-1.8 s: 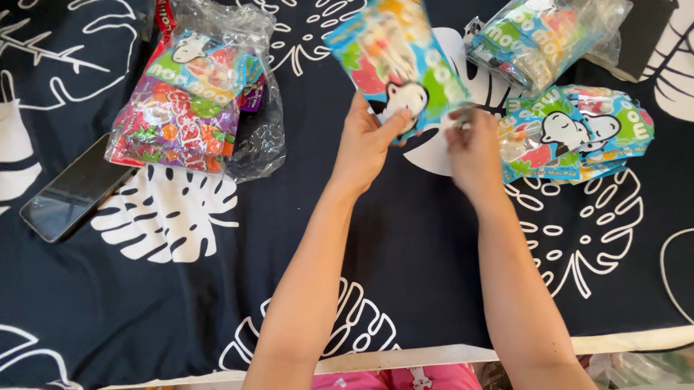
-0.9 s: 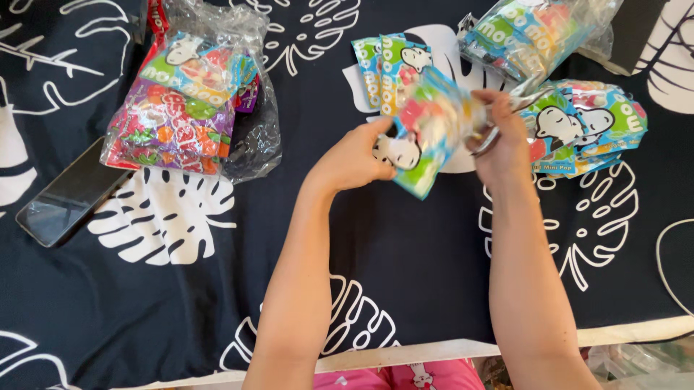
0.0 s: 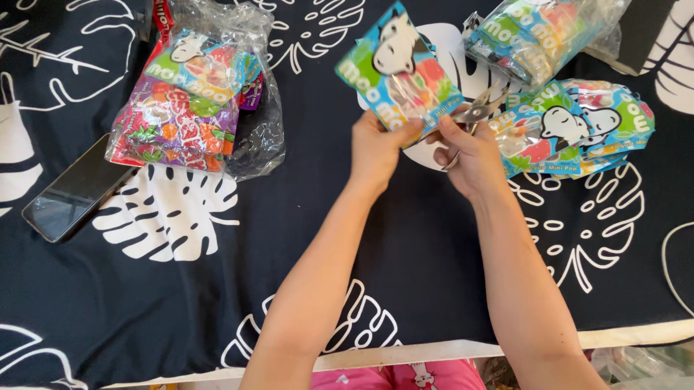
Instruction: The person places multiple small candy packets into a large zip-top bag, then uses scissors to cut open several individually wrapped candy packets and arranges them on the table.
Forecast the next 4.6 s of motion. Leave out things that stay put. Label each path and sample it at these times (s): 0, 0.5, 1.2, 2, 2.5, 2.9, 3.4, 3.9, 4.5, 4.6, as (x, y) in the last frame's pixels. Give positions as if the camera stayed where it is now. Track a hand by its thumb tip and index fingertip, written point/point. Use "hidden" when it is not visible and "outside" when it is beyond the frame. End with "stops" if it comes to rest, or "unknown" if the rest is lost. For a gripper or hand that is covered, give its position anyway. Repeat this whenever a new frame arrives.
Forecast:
metal hole punch: (468, 117) (444, 130) (427, 130) (429, 131) (435, 133) (550, 104) (691, 113) (645, 125) (549, 146) (575, 122)
blue Moo Moo candy packet: (398, 74) (386, 66) (391, 63) (390, 63) (393, 64) (409, 80) (423, 89) stops
blue Moo Moo candy packet: (534, 135) (534, 135) (534, 135) (534, 135) (534, 135) (518, 146) (574, 159) (507, 199) (444, 186) (452, 150)
left hand: (419, 120)/(410, 109) (408, 113)/(395, 91) (407, 111)/(394, 92) (410, 111)/(398, 92) (411, 114)/(399, 93) (418, 119)/(387, 98) (531, 131)/(511, 112) (497, 148)/(486, 153) (429, 139)/(418, 152) (429, 144)/(422, 149)
right hand: (446, 121)/(454, 115) (432, 145)/(447, 137) (423, 144)/(440, 141) (398, 158)/(439, 159) (444, 155)/(443, 143) (519, 122)/(535, 107) (572, 126)/(610, 125) (514, 131)/(547, 125) (471, 124)/(506, 123) (475, 110)/(511, 116)

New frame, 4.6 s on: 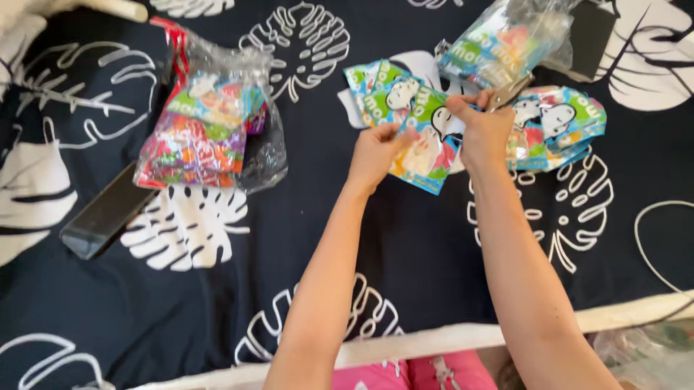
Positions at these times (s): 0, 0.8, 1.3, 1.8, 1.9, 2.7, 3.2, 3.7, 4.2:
metal hole punch: (505, 95) hidden hidden hidden hidden (469, 144) stops
blue Moo Moo candy packet: (429, 141) (397, 117) hidden hidden hidden hidden hidden hidden hidden
blue Moo Moo candy packet: (534, 128) (447, 95) (405, 127) (396, 133) (395, 134) (393, 144) (369, 130) (395, 131) (400, 148)
left hand: (412, 141)/(406, 147) (357, 115)/(367, 108) (381, 123)/(379, 122) (381, 121)/(377, 125) (380, 121)/(375, 125) (384, 138)/(378, 123) (354, 122)/(354, 122) (379, 129)/(382, 142) (396, 142)/(396, 140)
right hand: (446, 108)/(476, 110) (438, 113)/(446, 102) (416, 124)/(419, 107) (407, 129)/(403, 118) (408, 127)/(404, 116) (402, 133)/(403, 118) (383, 155)/(379, 145) (409, 126)/(403, 121) (400, 132)/(400, 124)

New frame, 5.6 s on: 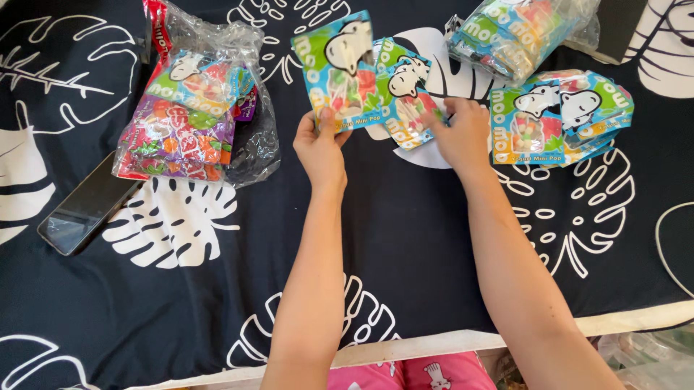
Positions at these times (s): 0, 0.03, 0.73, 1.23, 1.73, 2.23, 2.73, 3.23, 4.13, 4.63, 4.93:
blue Moo Moo candy packet: (410, 106) (410, 104) (386, 97) (381, 124) (386, 142) (385, 148) (388, 137) (400, 126) (447, 97) stops
blue Moo Moo candy packet: (340, 74) (339, 75) (322, 109) (322, 109) (322, 109) (322, 109) (322, 109) (322, 109) (323, 105) (398, 133) (397, 127)
left hand: (328, 108)/(334, 110) (327, 109)/(331, 110) (391, 126)/(393, 128) (389, 118)/(387, 108) (397, 123)/(394, 112) (395, 123)/(390, 109) (386, 119)/(388, 114) (408, 133)/(407, 133) (330, 129)/(288, 113) (384, 161)/(386, 143) (388, 122)/(389, 118)
right hand: (427, 115)/(444, 106) (424, 119)/(444, 109) (421, 116)/(422, 123) (412, 131)/(414, 128) (405, 133)/(403, 129) (409, 135)/(400, 131) (417, 128)/(408, 128) (419, 134)/(427, 136) (452, 114)/(483, 88) (409, 107)/(408, 100) (417, 108)/(408, 103)

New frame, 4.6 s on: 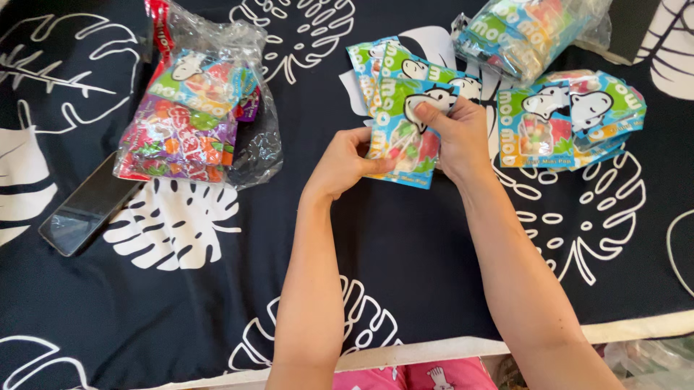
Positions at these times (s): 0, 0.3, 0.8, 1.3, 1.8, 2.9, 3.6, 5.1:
blue Moo Moo candy packet: (409, 132) (407, 125) (395, 121) (402, 129) (414, 118) (400, 114) (405, 98) (405, 98)
blue Moo Moo candy packet: (537, 127) (537, 127) (537, 127) (537, 127) (537, 127) (540, 129) (474, 89) (493, 107)
blue Moo Moo candy packet: (605, 106) (605, 106) (605, 106) (605, 106) (605, 106) (605, 106) (605, 106) (580, 114)
left hand: (394, 160)/(396, 142) (398, 120)/(399, 116) (388, 118)/(391, 115) (397, 123)/(400, 120) (405, 142)/(403, 134) (392, 136)/(348, 92) (457, 134)/(456, 125) (475, 143)/(456, 97)
right hand: (420, 106)/(419, 98) (429, 107)/(420, 102) (417, 136)/(418, 131) (419, 120)/(415, 111) (426, 118)/(420, 105) (528, 136)/(582, 119) (500, 96)/(507, 90) (572, 123)/(619, 114)

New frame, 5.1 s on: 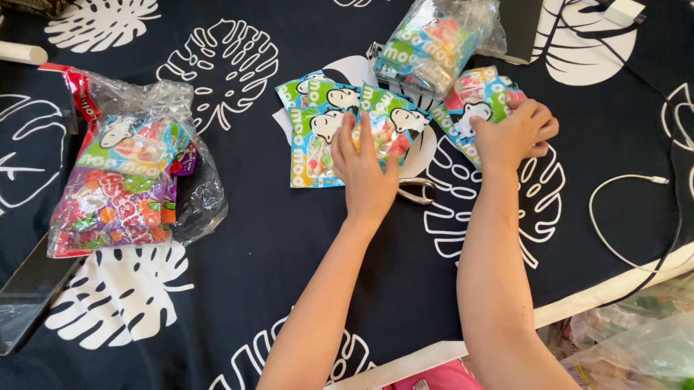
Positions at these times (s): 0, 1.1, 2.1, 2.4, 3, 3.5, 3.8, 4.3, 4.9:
blue Moo Moo candy packet: (390, 125) (346, 114) stops
blue Moo Moo candy packet: (477, 110) (359, 147) (365, 149) (363, 152) (361, 171) (359, 173) (361, 168) (360, 153) (396, 121)
left hand: (393, 155)/(362, 117) (325, 147)/(337, 140) (348, 160)/(347, 135) (344, 157)/(345, 140) (337, 146)/(343, 155) (324, 141)/(345, 150) (336, 154)/(346, 154) (355, 175)/(349, 158) (402, 157)/(353, 111)
right hand: (475, 118)/(510, 104) (384, 139)/(392, 119) (389, 132)/(382, 119) (385, 132)/(376, 122) (378, 150)/(374, 134) (377, 153)/(374, 137) (377, 159)/(381, 133) (377, 148)/(382, 113) (474, 124)/(515, 94)

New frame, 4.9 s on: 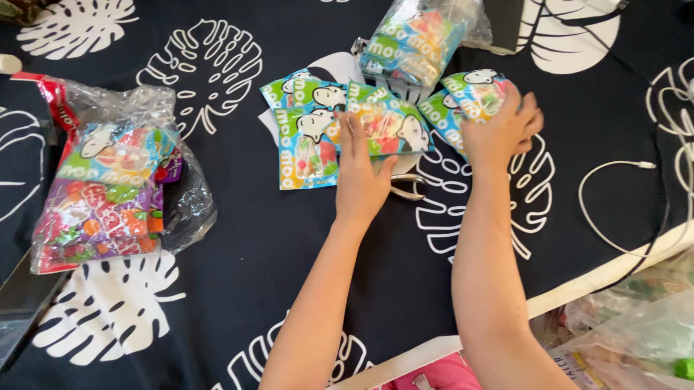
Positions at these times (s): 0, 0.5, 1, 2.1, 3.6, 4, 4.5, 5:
metal hole punch: (403, 184) (403, 184) (403, 184) (403, 184) (403, 184) (403, 184) (357, 190) (332, 125)
blue Moo Moo candy packet: (307, 146) (307, 146) (307, 146) (307, 146) (292, 148) (276, 149) (249, 131) (263, 132)
blue Moo Moo candy packet: (385, 121) (379, 120) (373, 119) (373, 119) (352, 129) (395, 113) (403, 125) (403, 125)
blue Moo Moo candy packet: (477, 95) (375, 100) (335, 131) (339, 169) (443, 143) stops
left hand: (394, 156)/(342, 111) (353, 145)/(368, 128) (334, 143)/(340, 151) (339, 142)/(337, 133) (299, 152)/(253, 135) (277, 148)/(268, 144) (260, 138)/(258, 134) (280, 135)/(277, 129)
right hand: (467, 119)/(507, 87) (378, 144)/(381, 139) (371, 123)/(368, 115) (350, 146)/(344, 131) (346, 170)/(343, 128) (385, 140)/(386, 104) (375, 202)/(376, 174) (355, 124)/(351, 125)

